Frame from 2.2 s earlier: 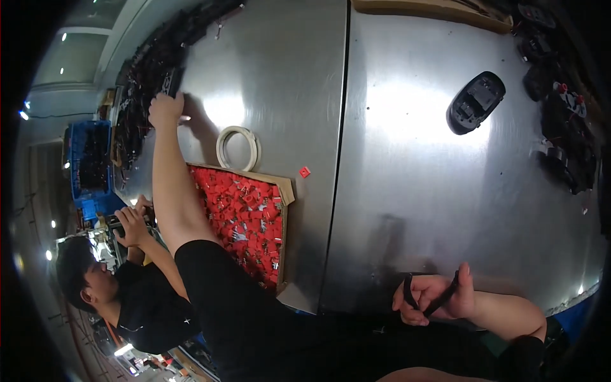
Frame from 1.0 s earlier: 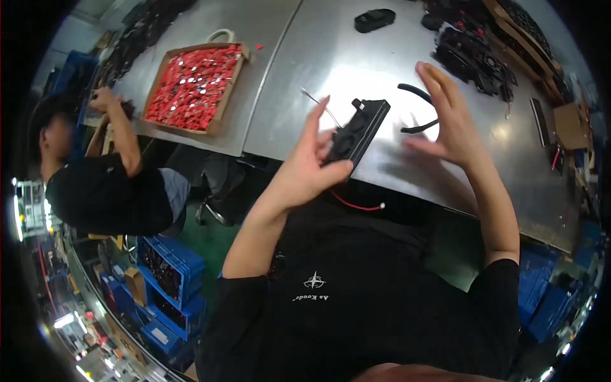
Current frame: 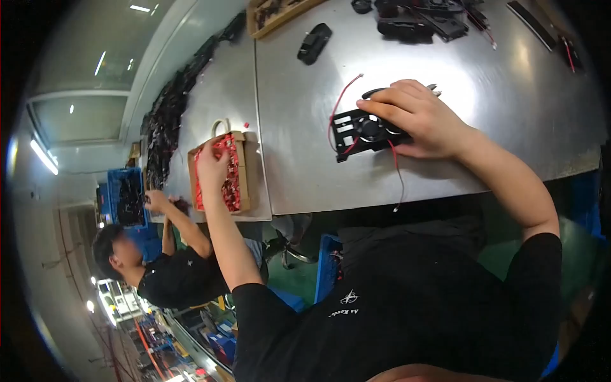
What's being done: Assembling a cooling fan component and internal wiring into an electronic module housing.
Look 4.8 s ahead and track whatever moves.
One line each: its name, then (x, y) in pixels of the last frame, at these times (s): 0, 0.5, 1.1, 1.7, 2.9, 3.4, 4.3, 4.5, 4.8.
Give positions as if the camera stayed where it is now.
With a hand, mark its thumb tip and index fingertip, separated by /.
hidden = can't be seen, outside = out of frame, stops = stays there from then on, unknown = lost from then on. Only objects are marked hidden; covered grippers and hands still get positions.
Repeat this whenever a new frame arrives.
black dual-fan housing with red wires: (374, 130) (381, 98) (374, 98) (369, 110) (371, 175) (373, 166) (376, 154) (380, 129) (376, 124)
small red switch: hidden (337, 89) hidden hidden hidden (377, 151) (391, 142) (393, 118) (393, 112)
left hand: (223, 149)/(215, 139) (330, 97)/(324, 85) (343, 115)/(326, 97) (334, 96)/(331, 86) (381, 145)/(368, 86) (386, 178)/(360, 134) (392, 170)/(377, 129) (398, 147)/(380, 108) (395, 136)/(379, 95)
right hand: (394, 139)/(361, 104) (390, 130)/(379, 69) (388, 130)/(375, 72) (389, 128)/(384, 83) (387, 163)/(383, 151) (384, 155)/(394, 148) (401, 102)/(400, 101) (407, 113)/(404, 110) (408, 110)/(403, 102)

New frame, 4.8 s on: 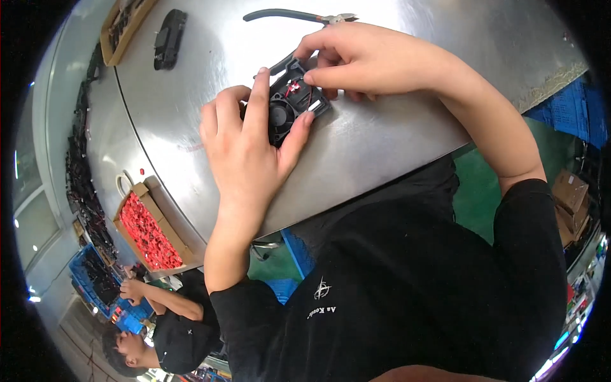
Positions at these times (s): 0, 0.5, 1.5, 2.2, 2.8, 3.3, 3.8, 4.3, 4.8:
black dual-fan housing with red wires: (275, 113) (275, 108) (272, 103) (274, 117) (279, 110) (277, 106) (274, 113) (276, 125) (297, 104)
small red switch: (293, 87) (290, 83) (291, 84) (289, 85) (288, 83) (294, 84) (294, 88) (306, 105) (320, 83)
left hand: (306, 118)/(264, 72) (294, 104)/(279, 82) (291, 106)/(274, 113) (276, 141)/(264, 134) (314, 122)/(258, 61) (291, 132)/(303, 110) (320, 121)/(272, 80) (316, 149)/(286, 89) (336, 127)/(298, 75)
right hand: (313, 78)/(303, 65) (305, 80)/(320, 85) (303, 76)/(320, 89) (297, 78)/(319, 87) (299, 77)/(324, 80) (302, 82)/(329, 82) (300, 79)/(324, 84) (282, 33)/(283, 64) (308, 17)/(297, 28)

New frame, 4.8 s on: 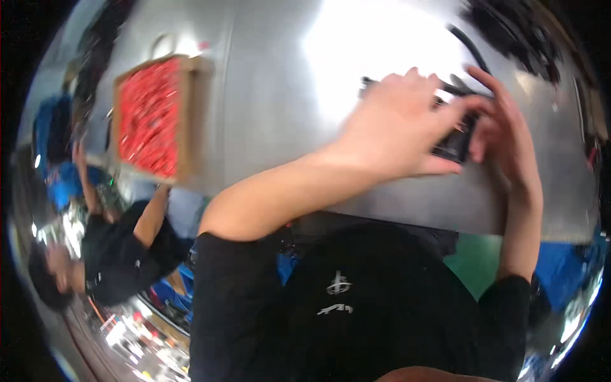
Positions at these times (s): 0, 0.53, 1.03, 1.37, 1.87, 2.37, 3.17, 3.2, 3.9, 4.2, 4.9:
black dual-fan housing with red wires: (430, 122) (422, 112) hidden hidden hidden hidden (405, 118) (409, 120) (402, 113) (402, 110) (403, 106)
small red switch: (461, 127) hidden hidden hidden hidden hidden (437, 120) (439, 120) (439, 110) (438, 108) (433, 106)
left hand: (442, 164)/(453, 107) (462, 152)/(462, 106) (279, 114)/(276, 90) (184, 138)/(186, 121) (119, 128)/(127, 115) (437, 111)/(438, 86) (429, 158)/(440, 99) (430, 158)/(440, 98) (429, 147)/(436, 86) (426, 142)/(436, 85) (426, 142)/(432, 83)
right hand: (503, 91)/(469, 73) (191, 70)/(192, 55) (139, 133)/(141, 130) (138, 135)/(142, 132) (145, 125)/(149, 124) (148, 137)/(139, 129) (487, 77)/(490, 65) (489, 76)/(491, 65) (452, 124)/(452, 114) (452, 122)/(450, 110) (472, 124)/(451, 105)

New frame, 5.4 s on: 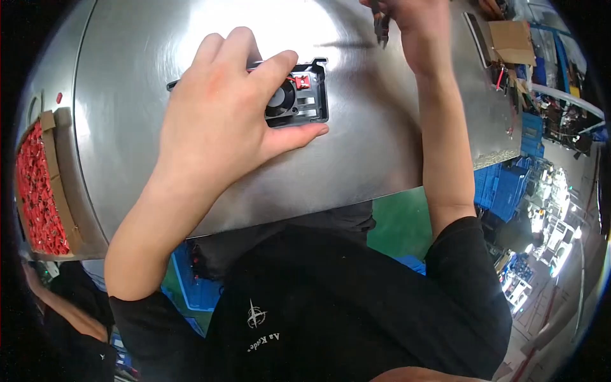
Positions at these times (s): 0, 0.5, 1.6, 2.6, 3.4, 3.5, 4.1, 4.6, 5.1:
black dual-fan housing with red wires: (263, 95) (268, 94) (271, 94) (270, 99) (295, 84) (293, 85) (290, 86) (294, 81) (295, 97)
black-handled cutting pliers: (380, 13) (399, 57) (358, 69) (369, 48) (388, 40) (385, 36) (394, 15) (394, 36) (395, 66)
small red switch: (303, 83) (310, 78) (315, 82) (309, 84) (330, 91) (332, 92) (328, 97) (335, 84) (335, 86)
left hand: (306, 123)/(295, 55) (309, 119)/(297, 60) (302, 116)/(295, 57) (324, 113)/(270, 76) (328, 128)/(278, 71) (329, 130)/(275, 72) (322, 127)/(279, 74) (313, 119)/(293, 59) (319, 126)/(289, 71)
right hand: outside (543, 19)/outside (543, 106)/outside outside/(339, 0) outside/(358, 34) outside/(356, 31) outside/(359, 53) (548, 32)/(341, 21) (511, 55)/(377, 13)

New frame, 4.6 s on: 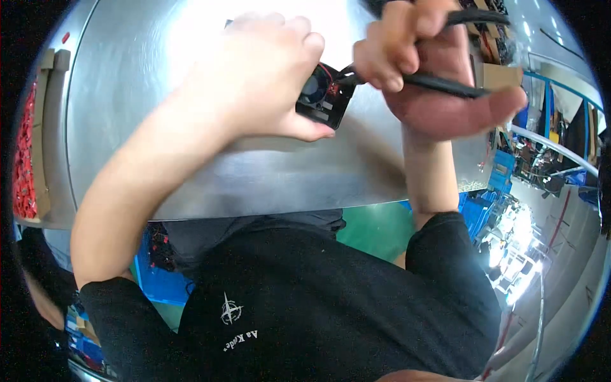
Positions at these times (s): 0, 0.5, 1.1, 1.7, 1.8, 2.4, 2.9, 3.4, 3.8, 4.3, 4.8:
black dual-fan housing with red wires: (296, 78) (294, 93) (292, 91) (291, 87) (291, 88) (285, 87) (289, 56) (296, 29) (342, 96) (349, 93) (349, 89)
black-handled cutting pliers: (415, 59) (402, 84) (399, 93) (413, 97) (406, 93) (406, 101) (345, 79) (435, 126) (482, 152) (406, 94) (402, 100)
small red switch: (334, 89) (333, 91) (331, 91) (333, 86) (333, 87) (323, 85) (315, 83) (263, 56) (312, 102) (321, 96) (328, 96)
left hand: (305, 118)/(300, 57) (309, 126)/(295, 67) (309, 127)/(297, 63) (310, 123)/(293, 63) (312, 123)/(296, 63) (303, 120)/(285, 66) (301, 45)/outside (286, 69)/(260, 16) (314, 122)/(336, 65) (326, 111)/(329, 75) (342, 108)/(323, 73)
right hand: (545, 87)/(371, 34) (508, 96)/(398, 34) (509, 146)/(410, 45) (506, 184)/(431, 75) (502, 170)/(419, 64) (492, 148)/(405, 62) (325, 85)/(336, 70) (411, 151)/(403, 73) (476, 268)/(455, 111) (528, 159)/(433, 9) (513, 130)/(466, 42)

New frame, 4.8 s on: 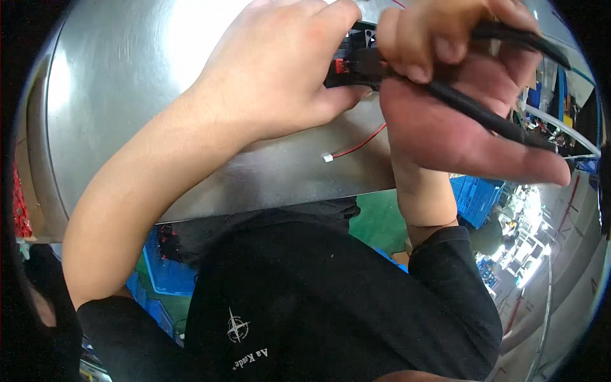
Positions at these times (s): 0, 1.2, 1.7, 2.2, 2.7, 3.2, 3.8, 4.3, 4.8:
black dual-fan housing with red wires: (368, 57) (382, 44) (378, 60) (379, 63) (390, 63) (378, 76) (362, 75) (359, 74) (377, 65)
black-handled cutting pliers: (439, 69) (453, 49) (445, 61) (460, 36) (490, 21) (482, 33) (432, 68) (424, 75) (454, 72)
small red switch: (342, 66) (357, 54) (352, 70) (355, 64) (357, 59) (345, 65) (331, 72) (333, 75) (343, 71)
left hand: (360, 80)/(335, 40) (365, 64)/(346, 27) (372, 81)/(356, 45) (367, 74)/(347, 35) (367, 70)/(347, 40) (336, 93)/(347, 59) (331, 93)/(339, 56) (349, 96)/(341, 53) (342, 85)/(346, 44)

